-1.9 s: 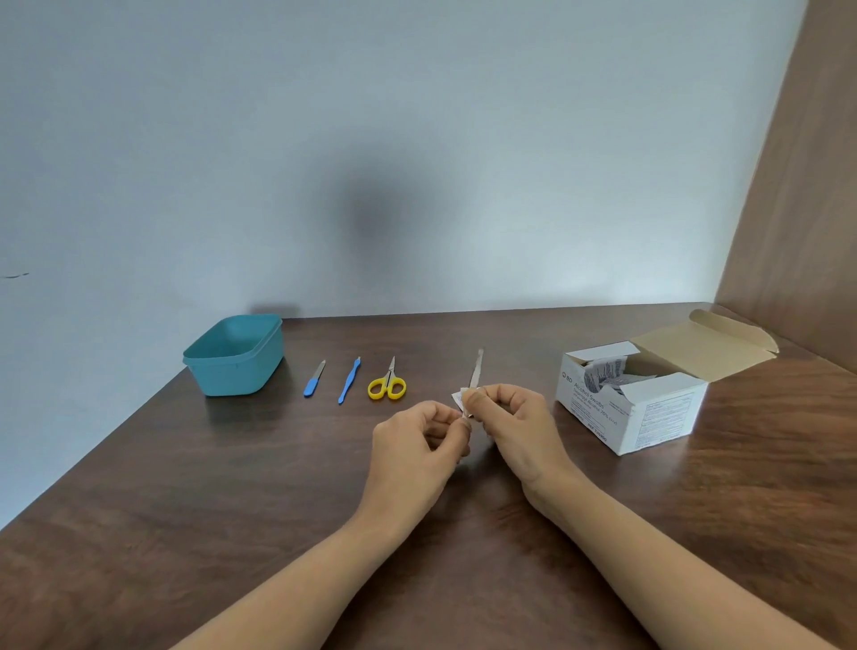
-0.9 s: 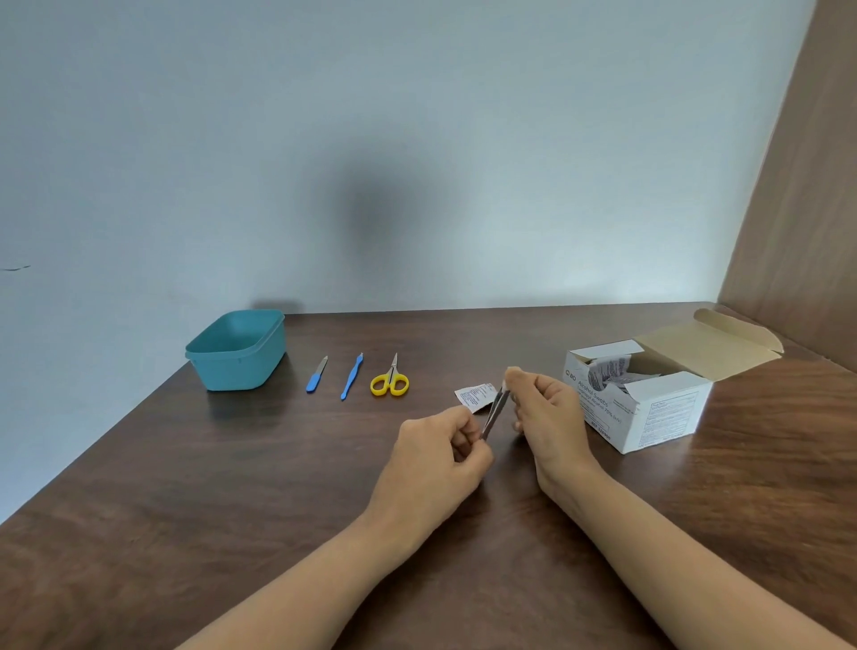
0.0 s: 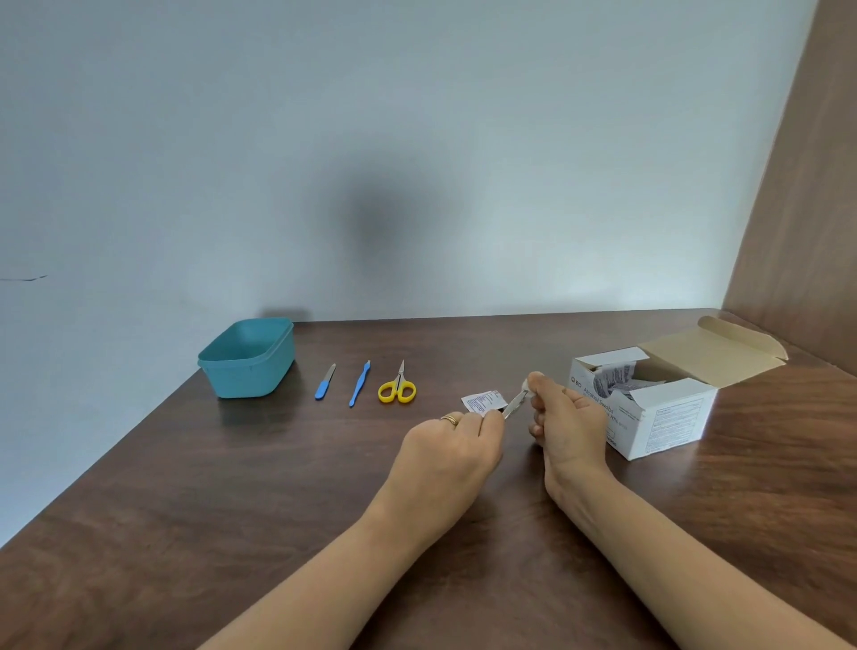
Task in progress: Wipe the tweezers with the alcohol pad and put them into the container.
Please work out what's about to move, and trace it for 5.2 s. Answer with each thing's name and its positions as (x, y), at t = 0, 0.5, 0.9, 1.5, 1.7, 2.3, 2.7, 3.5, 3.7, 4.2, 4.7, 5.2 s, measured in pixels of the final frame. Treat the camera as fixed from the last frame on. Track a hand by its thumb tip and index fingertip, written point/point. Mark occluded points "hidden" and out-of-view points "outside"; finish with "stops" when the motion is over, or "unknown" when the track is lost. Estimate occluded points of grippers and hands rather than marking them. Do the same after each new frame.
metal tweezers: (514, 403) (486, 390) (487, 394) (492, 399) (494, 400) (499, 403) (500, 404) (494, 404) (498, 405) (494, 409) (482, 386) (478, 391)
small white alcohol pad: (528, 386) (524, 373) (516, 373) (511, 371) (514, 372) (518, 375) (521, 374) (505, 379) (512, 380) (502, 384) (472, 407) (470, 411)
left hand: (475, 435)/(475, 454) (460, 404)/(465, 426) (462, 403)/(467, 425) (471, 416)/(473, 436) (474, 416)/(473, 437) (480, 420)/(479, 439) (481, 422)/(479, 440) (480, 425)/(476, 442) (482, 426)/(480, 442) (484, 429)/(479, 443) (478, 425)/(470, 440) (479, 428)/(469, 446)
right hand: (526, 375)/(526, 388) (528, 372)/(528, 372) (518, 375)/(518, 373) (514, 367)/(513, 371) (515, 371)/(511, 376) (521, 365)/(522, 377) (523, 368)/(525, 373) (509, 370)/(505, 382) (516, 370)/(513, 378) (504, 371)/(505, 391) (473, 397)/(474, 410) (467, 404)/(469, 429)

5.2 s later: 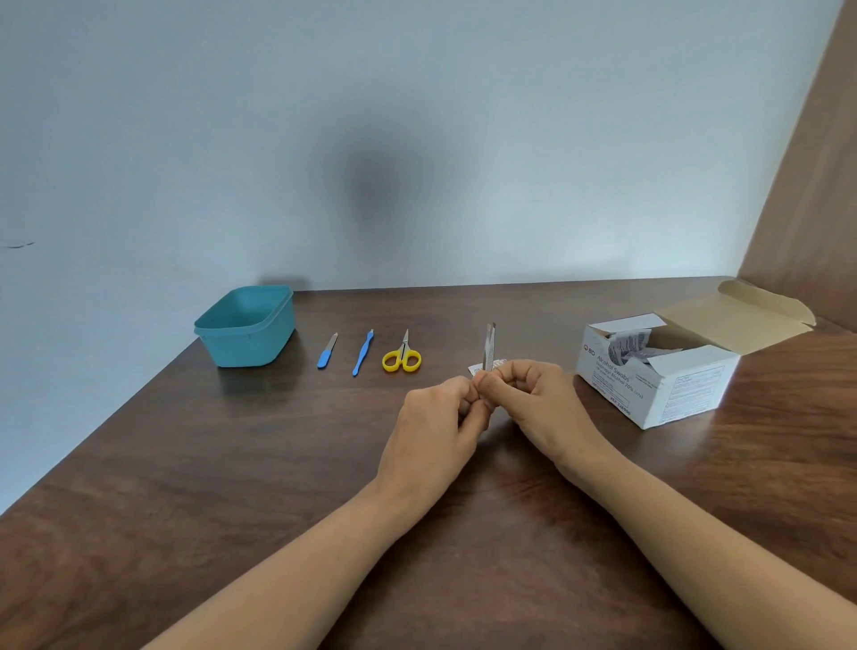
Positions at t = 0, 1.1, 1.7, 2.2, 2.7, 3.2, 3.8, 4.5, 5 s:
metal tweezers: (487, 359) (516, 382) (489, 328) (490, 334) (489, 342) (486, 360) (457, 368) (448, 366) (455, 373)
small white alcohol pad: (479, 379) (531, 347) (498, 353) (489, 359) (479, 370) (478, 371) (461, 399) stops
left hand: (488, 397)/(478, 415) (500, 410)/(499, 427) (478, 368)/(489, 387) (481, 370)/(495, 385) (478, 375)/(483, 399) (458, 349)/(475, 362) (456, 355)/(456, 351) (448, 349)/(444, 347) (456, 356)/(452, 356)
right hand: (477, 373)/(479, 398) (539, 330)/(538, 365) (505, 354)/(498, 354) (497, 361)/(484, 361) (486, 371)/(492, 363) (486, 358)/(522, 365) (460, 398)/(499, 377) (457, 391)/(500, 381) (461, 404)/(505, 383)

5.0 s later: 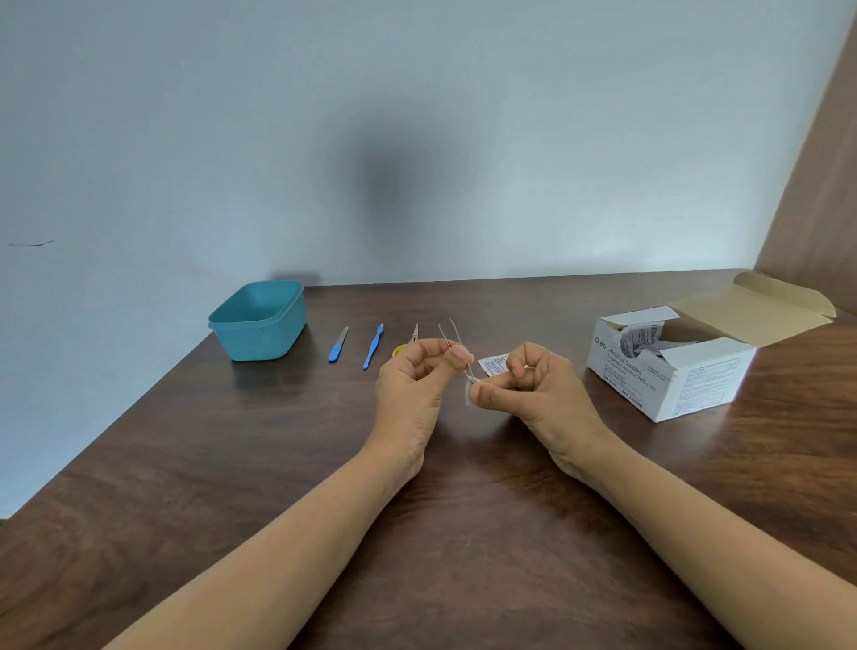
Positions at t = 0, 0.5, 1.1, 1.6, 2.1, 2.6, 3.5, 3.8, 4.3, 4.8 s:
metal tweezers: (465, 365) (470, 368) (480, 368) (465, 369) (460, 361) (479, 371) (517, 341) (528, 357) (507, 337) (496, 341)
small white alcohol pad: (470, 391) (468, 390) (484, 374) (467, 390) (469, 394) (478, 386) (512, 348) (536, 334) (538, 336) (500, 356)
left hand: (466, 348)/(462, 348) (467, 352)/(464, 354) (479, 353)/(479, 352) (463, 349)/(460, 347) (454, 343)/(454, 343) (481, 359)/(474, 362) (507, 380)/(521, 396) (516, 392)/(524, 411) (497, 374)/(497, 397) (482, 372)/(476, 392)
right hand: (471, 395)/(515, 375) (468, 388)/(515, 377) (486, 369)/(531, 369) (468, 400)/(520, 383) (466, 391)/(517, 389) (475, 382)/(531, 379) (522, 344)/(559, 356) (541, 328)/(565, 345) (543, 328)/(570, 347) (499, 356)/(531, 356)

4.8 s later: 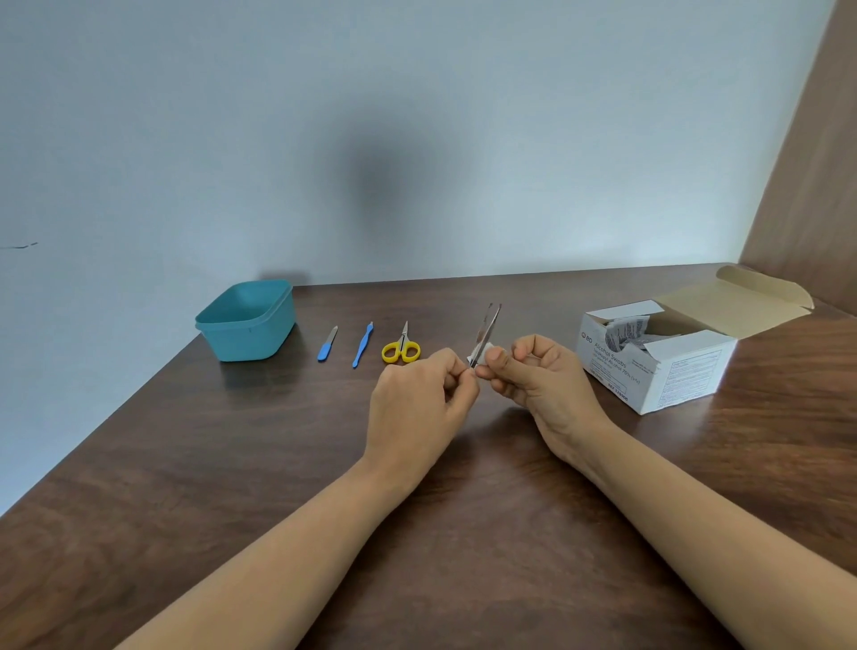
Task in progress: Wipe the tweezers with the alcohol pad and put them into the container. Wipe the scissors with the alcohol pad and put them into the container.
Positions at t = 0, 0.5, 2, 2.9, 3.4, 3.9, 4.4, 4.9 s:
metal tweezers: (482, 338) (494, 352) (214, 280) hidden hidden hidden hidden hidden
small white alcohol pad: (486, 352) (488, 355) (366, 337) (358, 337) (381, 320) (445, 315) (451, 335) (484, 352)
yellow-handled scissors: (402, 344) (402, 344) (402, 344) (402, 344) (402, 344) (412, 346) (429, 360) (426, 357)
left hand: (469, 368)/(463, 389) (469, 381)/(463, 398) (197, 297)/(195, 310) (245, 304)/(245, 302) (271, 242)/(268, 257) (404, 331)/(383, 339) (443, 382)/(415, 381) (430, 382)/(411, 399)
right hand: (486, 352)/(517, 352) (488, 349)/(538, 346) (366, 340)/(372, 328) (364, 340)/(359, 334) (399, 304)/(388, 318) (442, 318)/(454, 314) (446, 348)/(464, 331) (477, 363)/(480, 356)

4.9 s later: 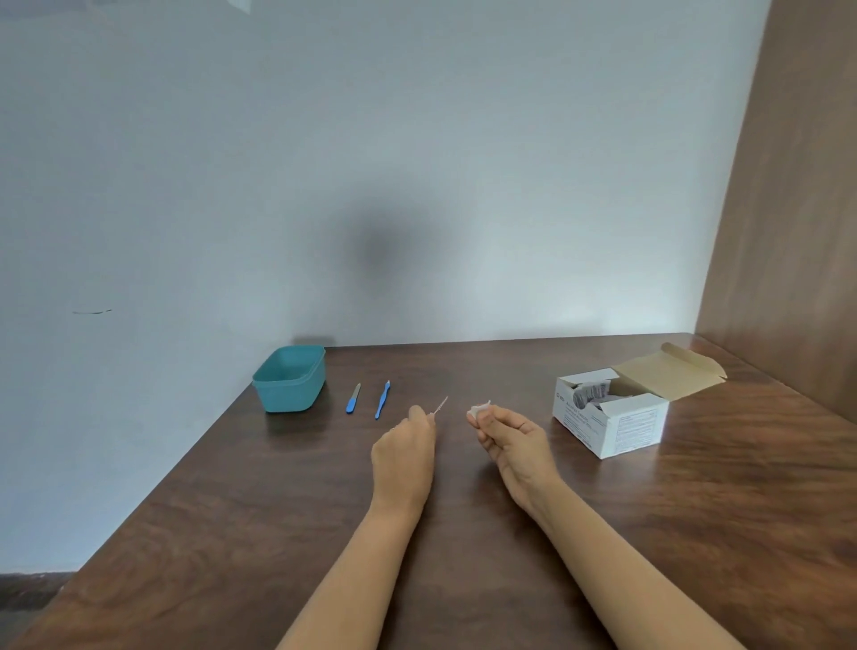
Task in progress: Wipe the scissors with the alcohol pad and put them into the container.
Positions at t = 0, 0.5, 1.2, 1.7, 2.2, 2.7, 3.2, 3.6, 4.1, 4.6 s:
small white alcohol pad: (479, 409) (461, 418) (467, 424) (464, 421) (493, 400) (489, 406) (489, 399) (489, 402) (498, 402) (505, 401)
yellow-handled scissors: (435, 411) (456, 392) (434, 413) (442, 391) (460, 396) (482, 404) (481, 403) (486, 405) (493, 410) (496, 412)
left hand: (439, 431)/(425, 445) (427, 395)/(443, 406) (377, 382)/(399, 402) (448, 402)/(465, 418) (454, 415)/(462, 437) (469, 423)/(471, 443) (468, 423)/(470, 445) (473, 424)/(471, 443) (479, 428)/(478, 449) (484, 430)/(482, 452)
right hand: (475, 417)/(477, 412) (459, 419)/(460, 421) (465, 433)/(464, 433) (458, 426)/(460, 423) (492, 405)/(495, 402) (490, 408)/(488, 408) (498, 410)/(485, 399) (484, 406)/(486, 402) (493, 399)/(493, 418) (496, 399)/(502, 407)

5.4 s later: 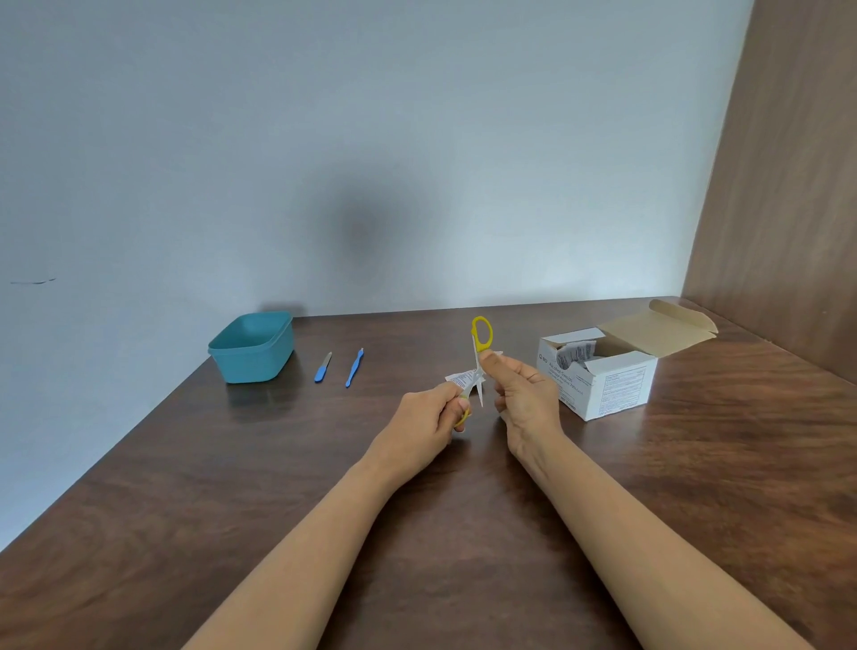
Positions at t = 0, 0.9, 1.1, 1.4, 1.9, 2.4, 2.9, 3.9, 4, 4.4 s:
small white alcohol pad: (490, 357) (465, 369) (468, 368) (483, 363) (488, 354) (481, 358) (460, 370) (458, 381) (455, 388) (450, 391)
yellow-handled scissors: (478, 371) (466, 369) (470, 368) (476, 373) (480, 368) (459, 356) (462, 359) (460, 364) (450, 360) (429, 346)
left hand: (464, 395)/(460, 418) (456, 392)/(455, 412) (457, 394)/(454, 416) (464, 395)/(460, 420) (468, 393)/(460, 418) (446, 377)/(443, 401) (448, 382)/(450, 400) (450, 383)/(450, 400) (442, 380)/(445, 398) (424, 369)/(430, 383)
right hand: (480, 353)/(485, 355) (462, 367)/(463, 371) (464, 364)/(468, 374) (487, 353)/(480, 369) (491, 346)/(484, 359) (485, 352)/(480, 357) (460, 364)/(455, 372) (460, 374)/(453, 391) (454, 382)/(449, 388) (448, 382)/(447, 392)

